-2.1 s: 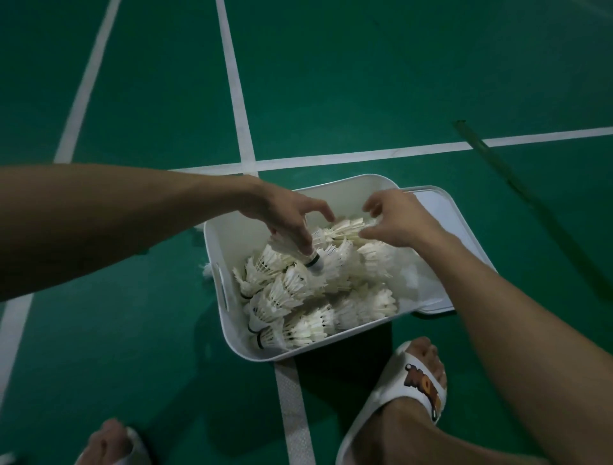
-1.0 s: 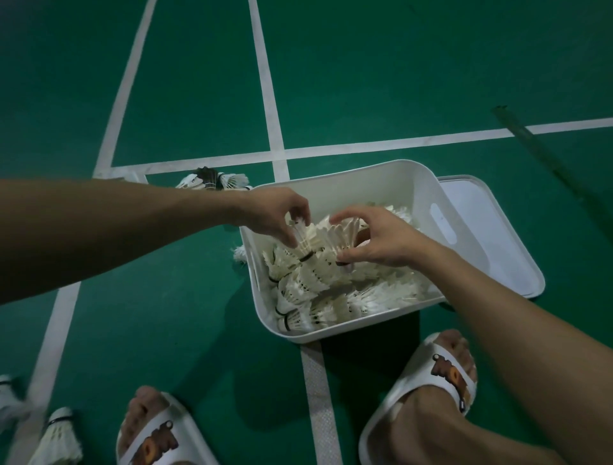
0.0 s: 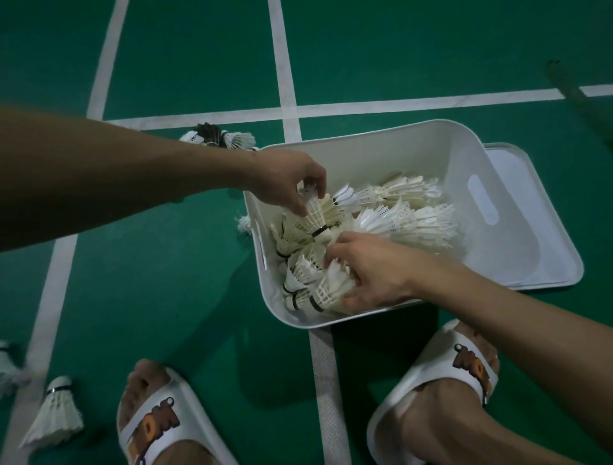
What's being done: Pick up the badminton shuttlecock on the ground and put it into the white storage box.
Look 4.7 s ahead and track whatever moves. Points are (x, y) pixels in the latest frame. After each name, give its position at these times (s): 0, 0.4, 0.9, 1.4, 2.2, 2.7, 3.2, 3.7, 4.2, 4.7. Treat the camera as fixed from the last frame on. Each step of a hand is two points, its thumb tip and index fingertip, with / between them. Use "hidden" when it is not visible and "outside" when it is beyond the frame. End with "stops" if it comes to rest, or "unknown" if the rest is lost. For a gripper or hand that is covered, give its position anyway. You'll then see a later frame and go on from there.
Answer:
white feather shuttlecock: (331, 288) (315, 295) (312, 303) (308, 302) (308, 302) (308, 302) hidden hidden hidden hidden
white feather shuttlecock: (314, 217) (313, 219) (310, 218) (310, 219) (353, 242) (339, 291) (330, 295) (324, 295) (324, 296) hidden
left hand: (309, 214)/(323, 196) (306, 215)/(320, 196) (303, 214)/(317, 195) (298, 214)/(320, 194) (327, 233)/(336, 200) (291, 288)/(311, 264) (297, 287)/(316, 268) (303, 286)/(338, 267) (308, 277)/(336, 258) (146, 206)/(150, 182)
right hand: (334, 303)/(318, 258) (324, 309)/(306, 264) (320, 310)/(305, 278) (329, 312)/(307, 273) (351, 265)/(333, 208) (339, 307)/(334, 260) (343, 304)/(346, 275) (338, 306)/(341, 283) (343, 282)/(343, 251) (175, 205)/(189, 167)

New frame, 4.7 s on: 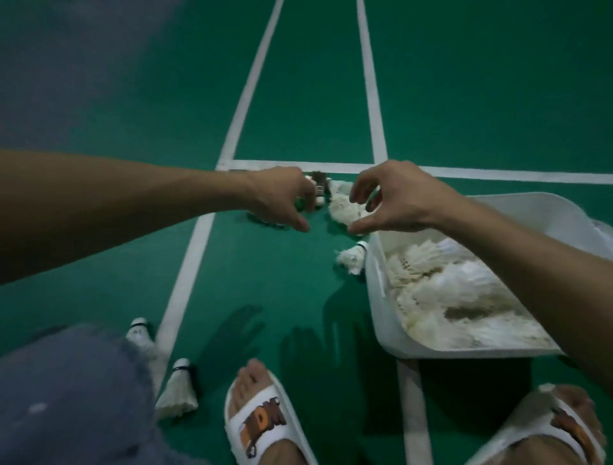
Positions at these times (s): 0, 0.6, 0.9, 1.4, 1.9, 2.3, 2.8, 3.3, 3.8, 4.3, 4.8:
white feather shuttlecock: (178, 389) (178, 389) (174, 393) (252, 274) (278, 244) (304, 198) (493, 218) (476, 316) (462, 327) (462, 329) (457, 331)
frayed white shuttlecock: (141, 338) (141, 338) (148, 339) (211, 262) (242, 233) (245, 218) (415, 202) hidden hidden hidden hidden
white feather shuttlecock: (266, 201) (266, 201) (266, 201) (266, 201) (264, 214) (265, 195) (420, 183) (420, 255) (423, 256) (431, 260) (433, 258)
left hand: (308, 229)/(308, 212) (149, 332)/(147, 310) (159, 326)/(161, 301) (222, 255)/(213, 229) (255, 222)/(255, 193) (265, 203)/(272, 172) (446, 195)/(451, 174) (450, 271)/(453, 249) (449, 272)/(452, 251) (450, 269)/(453, 247) (452, 267)/(455, 246)
right hand: (344, 231)/(351, 205) (167, 356)/(173, 319) (155, 384)/(163, 342) (244, 263)/(245, 246) (277, 252)/(276, 227) (296, 211)/(309, 193) (485, 234)/(486, 206) (471, 330)/(461, 296) (453, 343)/(451, 306) (477, 338)/(461, 301) (461, 343)/(449, 305)

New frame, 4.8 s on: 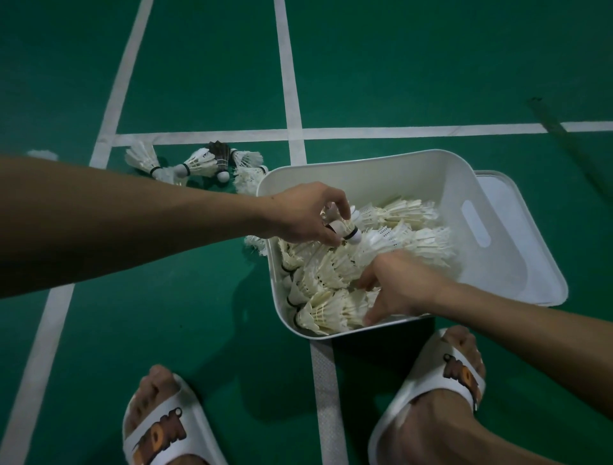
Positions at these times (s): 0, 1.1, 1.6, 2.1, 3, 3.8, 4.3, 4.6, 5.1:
frayed white shuttlecock: hidden (393, 255) (392, 283) (379, 296) (384, 300) stops
white feather shuttlecock: (343, 228) (357, 234) (340, 268) (340, 271) (390, 252) (401, 290) (394, 295) (390, 298) (407, 295)
left hand: (344, 242)/(349, 217) (359, 259)/(387, 227) (336, 288)/(369, 287) (335, 290)/(366, 288) (385, 234)/(381, 220) (360, 305)/(382, 278) (331, 307)/(389, 285) (334, 308)/(393, 280) (348, 298)/(379, 270)
right hand: (359, 318)/(353, 278) (386, 262)/(368, 210) (390, 291)/(383, 259) (376, 309)/(368, 276) (404, 257)/(396, 239) (397, 311)/(383, 278) (390, 310)/(382, 290) (386, 313)/(387, 291) (417, 302)/(389, 263)

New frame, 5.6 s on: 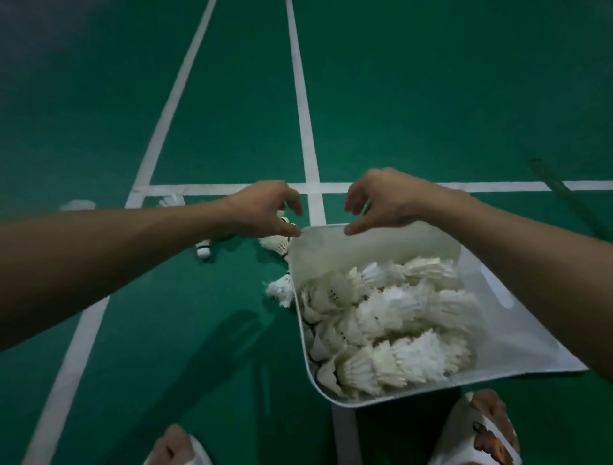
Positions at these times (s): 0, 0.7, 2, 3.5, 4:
white feather shuttlecock: (227, 214) (227, 214) (288, 175) (364, 323) (366, 302)
black feather shuttlecock: (245, 210) (245, 210) (321, 154) (387, 341) (408, 321)
white feather shuttlecock: hidden (262, 209) (370, 163) (443, 355) (457, 352)
left hand: (303, 231)/(301, 214) (236, 220)/(241, 192) (321, 165)/(336, 126) (390, 350)/(423, 338) (406, 320)/(440, 300)
right hand: (342, 232)/(346, 211) (252, 205)/(254, 185) (368, 188)/(370, 160) (437, 372)/(420, 331) (457, 343)/(438, 310)

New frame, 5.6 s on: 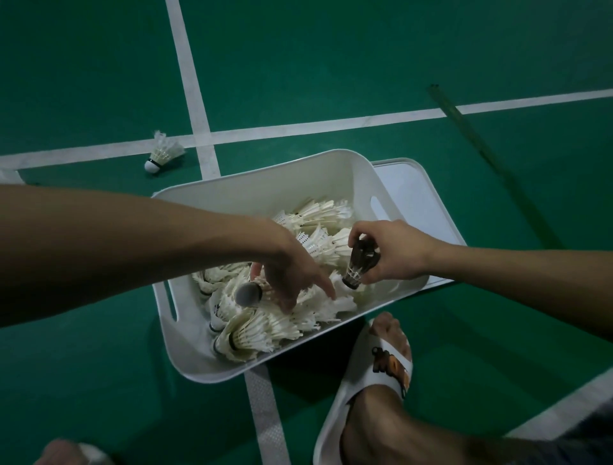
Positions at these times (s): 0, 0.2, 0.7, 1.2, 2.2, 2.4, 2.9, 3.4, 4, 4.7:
white feather shuttlecock: hidden hidden hidden (270, 269) (350, 232) (361, 238) (358, 244) (360, 252) (368, 272) (368, 280)
black feather shuttlecock: (361, 262) (362, 267) (350, 282) (350, 284) (357, 287) (357, 287) (357, 287) (349, 286) (346, 282) (350, 288)
right hand: (356, 281)/(348, 245) (354, 285)/(349, 252) (355, 303)/(341, 280) (357, 304)/(337, 259) (362, 258)/(339, 216) (368, 264)/(344, 225) (367, 265)/(353, 228) (379, 268)/(356, 237) (380, 284)/(353, 257) (378, 291)/(354, 260)

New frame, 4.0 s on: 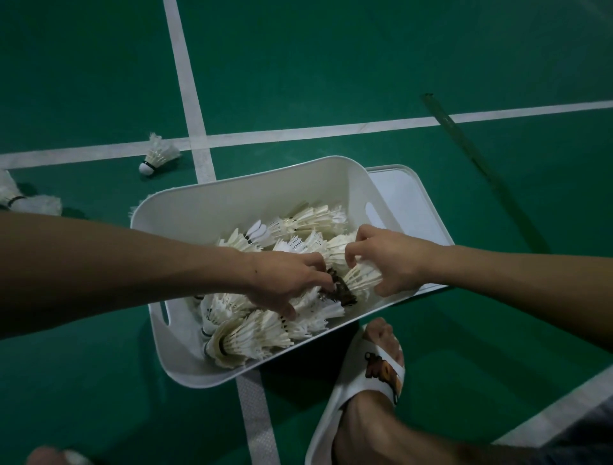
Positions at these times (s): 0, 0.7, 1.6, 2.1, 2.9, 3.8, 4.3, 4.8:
white feather shuttlecock: (361, 278) (362, 286) (355, 288) (349, 296) stops
white feather shuttlecock: (158, 154) (158, 154) (158, 154) (158, 154) (158, 154) (155, 164) (156, 166) (140, 132)
white feather shuttlecock: (8, 190) (8, 190) (8, 190) hidden hidden outside (7, 164) outside
white feather shuttlecock: (40, 206) (40, 206) (40, 206) (40, 206) (40, 206) (40, 206) (24, 193) (14, 177)
left hand: (295, 316)/(335, 286) (260, 344)/(335, 292) (270, 334)/(330, 284) (252, 232)/(263, 186) (52, 195)/(25, 162) (69, 202)/(43, 156) (48, 186)/(20, 162) (52, 171)/(38, 137)
right hand: (374, 290)/(347, 263) (372, 297)/(348, 266) (364, 293)/(345, 264) (284, 226)/(282, 202) (114, 164)/(115, 139) (162, 162)/(145, 146) (162, 168)/(146, 149) (141, 144)/(135, 124)

